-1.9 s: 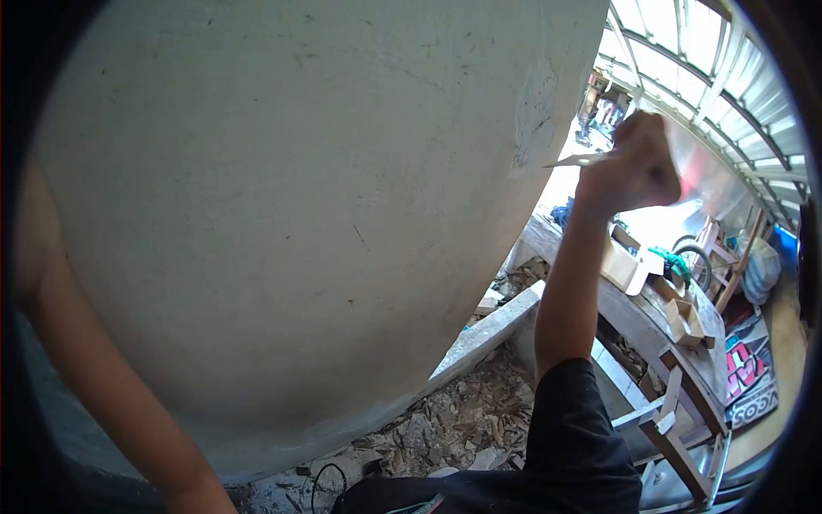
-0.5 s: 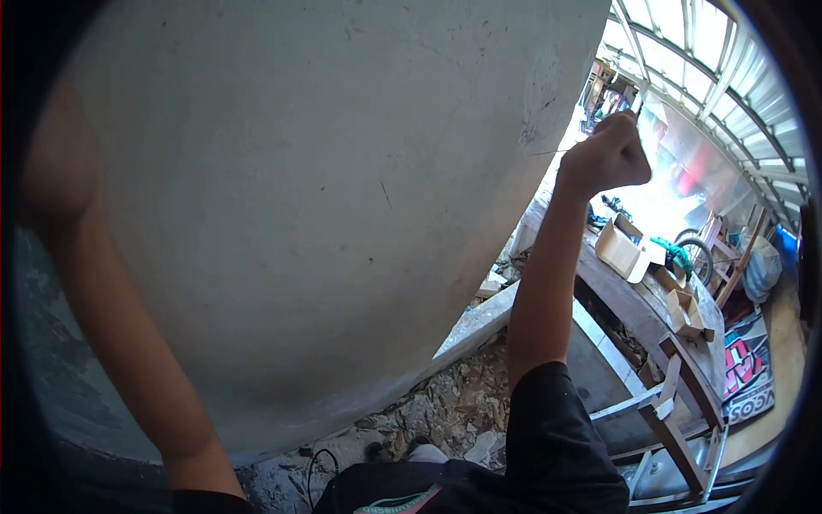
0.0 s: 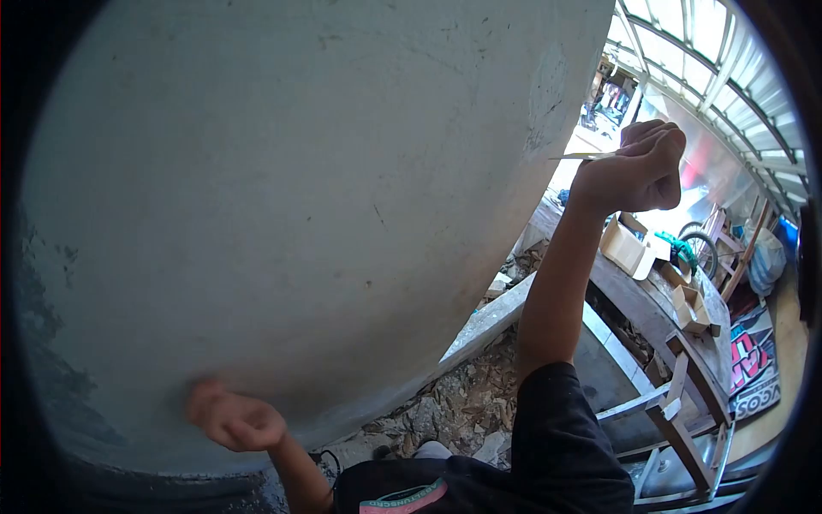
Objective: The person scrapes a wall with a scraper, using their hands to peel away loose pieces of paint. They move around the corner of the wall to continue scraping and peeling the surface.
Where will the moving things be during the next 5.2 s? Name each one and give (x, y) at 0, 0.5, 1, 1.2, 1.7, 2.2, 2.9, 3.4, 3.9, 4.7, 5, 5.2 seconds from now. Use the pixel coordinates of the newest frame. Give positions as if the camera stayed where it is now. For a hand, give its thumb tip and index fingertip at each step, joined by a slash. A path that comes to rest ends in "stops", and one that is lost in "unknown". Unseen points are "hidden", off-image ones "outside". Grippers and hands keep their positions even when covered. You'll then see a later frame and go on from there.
flat metal scraper blade: (598, 154) (556, 147) (615, 153) (577, 156) (611, 149) (546, 152) (570, 140) (590, 154) (580, 157) (573, 147) (566, 161) (595, 153)
left hand: (232, 427)/(226, 395) (247, 417)/(244, 396) (249, 415)/(244, 394) (249, 416)/(248, 396) (251, 411)/(250, 394) (250, 411)/(246, 392) (250, 405)/(238, 383) stops
right hand: (654, 131)/(616, 149) (625, 110)/(600, 140) (663, 131)/(635, 155) (633, 130)/(605, 150) (645, 126)/(617, 144) (611, 118)/(593, 138) (635, 116)/(612, 130) (626, 130)/(607, 152) (608, 132)/(587, 154) (634, 126)/(606, 139) (618, 130)/(598, 150) (628, 127)/(606, 149)

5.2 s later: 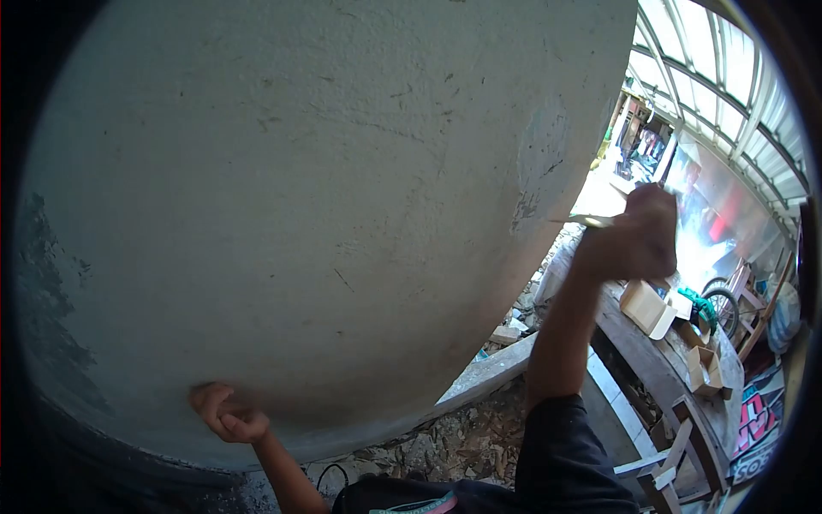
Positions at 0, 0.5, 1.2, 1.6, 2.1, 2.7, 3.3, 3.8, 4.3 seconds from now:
flat metal scraper blade: (593, 221) (590, 237) (511, 328) (515, 449) (512, 493) (491, 428) (531, 304) (520, 274) (538, 272)
left hand: (224, 415)/(222, 388) (226, 414)/(224, 389) (228, 413)/(227, 389) (280, 437)/(285, 426) (399, 431)/(406, 425) (521, 454)/(529, 423) (534, 352)/(542, 302) (525, 317)/(530, 255) (540, 300)/(549, 248)
right hand: (635, 191)/(606, 217) (640, 217)/(610, 232) (507, 333)/(512, 355) outside (518, 492)/(524, 488) (500, 443)/(486, 430) (523, 332)/(508, 308) (519, 297)/(502, 281) (529, 309)/(524, 259)

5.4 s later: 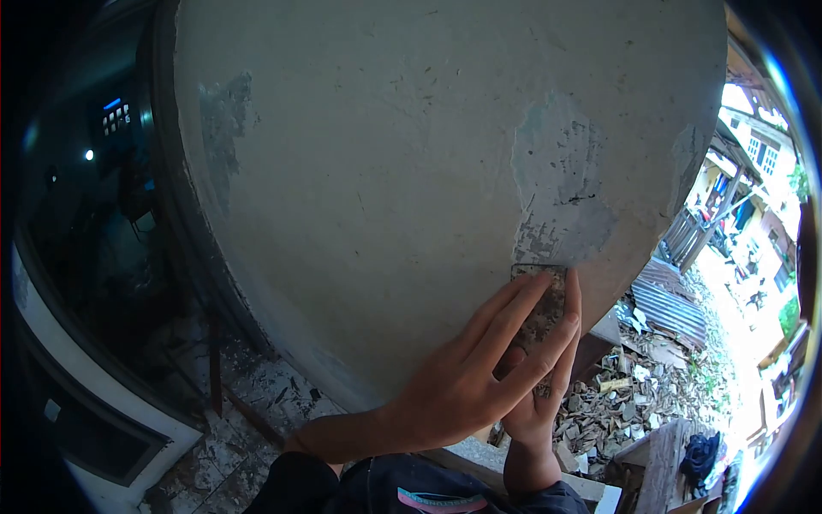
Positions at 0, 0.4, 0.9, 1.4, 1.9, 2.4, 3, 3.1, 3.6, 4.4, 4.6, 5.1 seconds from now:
flat metal scraper blade: (539, 321) (540, 323) (541, 307) (555, 270) (552, 290) (550, 255) (549, 251) (551, 219) (442, 424) (420, 457) (415, 455) (558, 290)
left hand: (534, 360)/(578, 322) (532, 361)/(575, 317) (532, 357)/(577, 309) (542, 328)/(589, 271) (534, 340)/(592, 282) (526, 310)/(586, 246) (525, 302)/(591, 239) (526, 284)/(591, 213) (398, 461)/(418, 427) (400, 447)/(408, 440) (391, 443)/(401, 431) (357, 428)/(366, 417)
right hand: (512, 351)/(566, 286) (512, 347)/(563, 281) (507, 336)/(570, 269) (513, 306)/(578, 239) (527, 305)/(583, 239) (515, 284)/(577, 207) (513, 266)/(585, 193) (515, 250)/(586, 173) (447, 444)/(459, 414) (423, 459)/(429, 453) (436, 464)/(435, 452) (563, 296)/(568, 272)

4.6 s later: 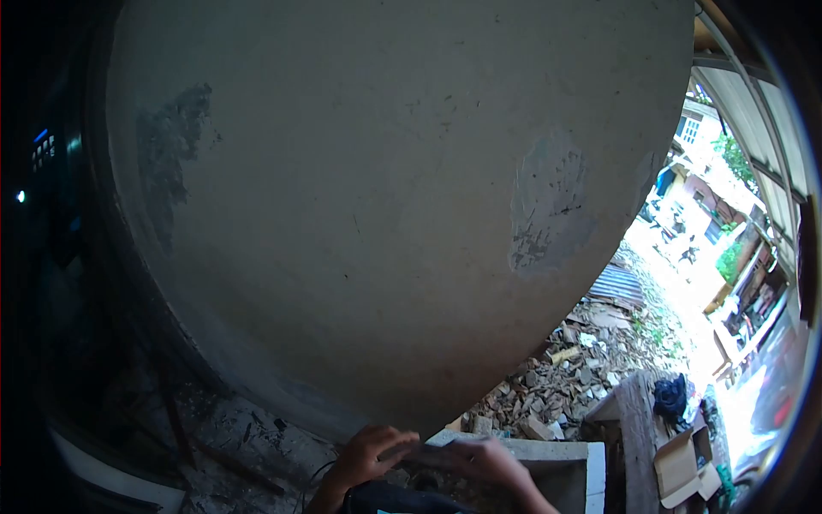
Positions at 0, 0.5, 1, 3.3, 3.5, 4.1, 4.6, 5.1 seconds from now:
flat metal scraper blade: (433, 456) (551, 281) (547, 264) (587, 448) (625, 428) (594, 347) (538, 286) (638, 267)
left hand: (407, 451)/(414, 438) (369, 448)/(374, 435) (335, 446)/(340, 434) (424, 396)/(397, 361) (451, 432)/(430, 398) (286, 456)/(282, 430) (317, 395)/(325, 377) (309, 396)/(313, 383)
right hand: (453, 458)/(448, 448) (557, 285)/(555, 265) (568, 256)/(562, 240) (600, 457)/(598, 448) (627, 442)/(630, 429) (609, 354)/(612, 342) (557, 288)/(554, 261) (622, 286)/(613, 262)

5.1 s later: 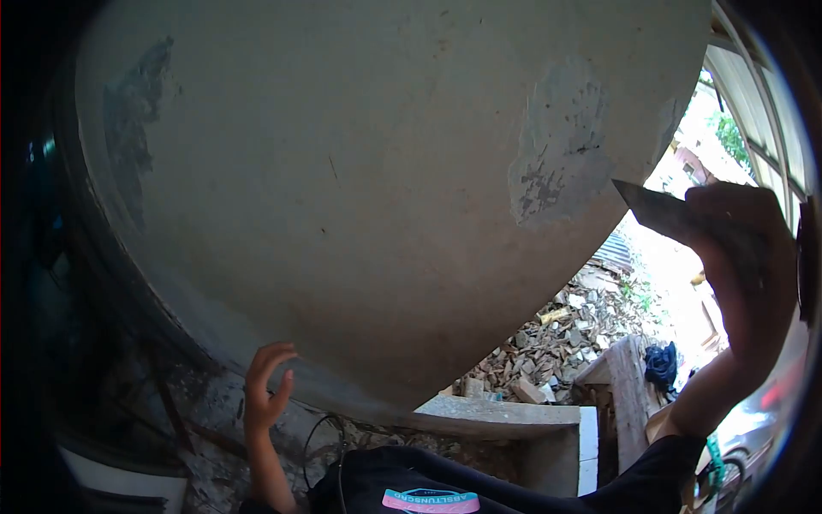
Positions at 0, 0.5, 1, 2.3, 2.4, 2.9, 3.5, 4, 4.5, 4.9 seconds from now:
flat metal scraper blade: (674, 218) (603, 198) (640, 207) (607, 233) (650, 206) (566, 224) (680, 206) (555, 239) (619, 216) (625, 212)
left hand: (292, 371)/(296, 356) (339, 435)/(341, 422) (377, 503)/(377, 492) outside outside outside outside/(414, 509) outside/(326, 507) outside outside
right hand: (655, 240)/(646, 211) (621, 207)/(612, 156) (630, 216)/(627, 184) (609, 233)/(611, 195) (648, 218)/(648, 173) (571, 232)/(565, 199) (670, 230)/(666, 192) (561, 232)/(560, 197) (642, 222)/(630, 174) (631, 235)/(636, 196)

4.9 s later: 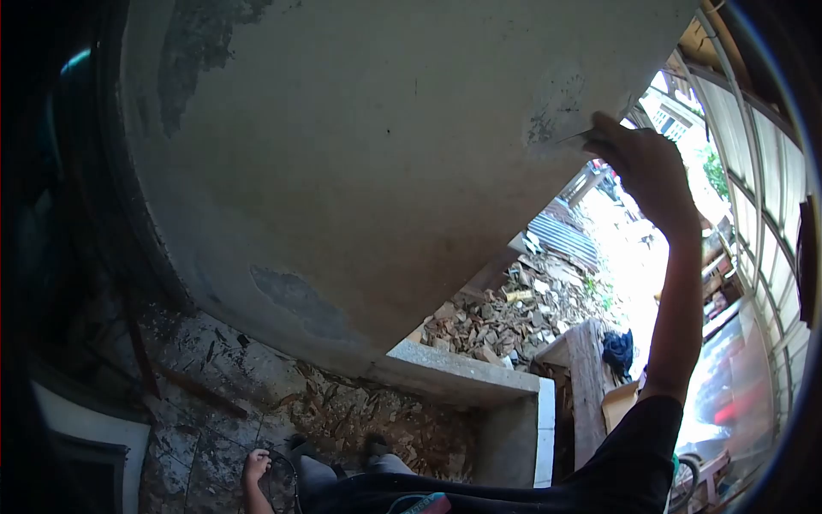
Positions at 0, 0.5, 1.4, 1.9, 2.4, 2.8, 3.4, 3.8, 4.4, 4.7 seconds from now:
flat metal scraper blade: (590, 136) (594, 138) (584, 153) (625, 111) (561, 154) (577, 159) (574, 139) (558, 140) (605, 142) (587, 151)
left hand: (267, 458)/(267, 454) (320, 489)/(321, 490) (328, 508)/(335, 508) (297, 502)/(302, 502) (261, 482)/(265, 482) (263, 468)/(265, 465) (288, 474)/(292, 473) (335, 498)/(337, 494) (351, 498)/(350, 494) (340, 496)/(339, 491)
right hand: (592, 146)/(596, 131) (589, 141)/(589, 123) (590, 150)/(585, 136) (622, 121)/(621, 104) (570, 154)/(570, 138) (579, 161)/(578, 142) (569, 147)/(569, 131) (560, 148)/(563, 135) (609, 155)/(608, 143) (592, 156)/(593, 148)

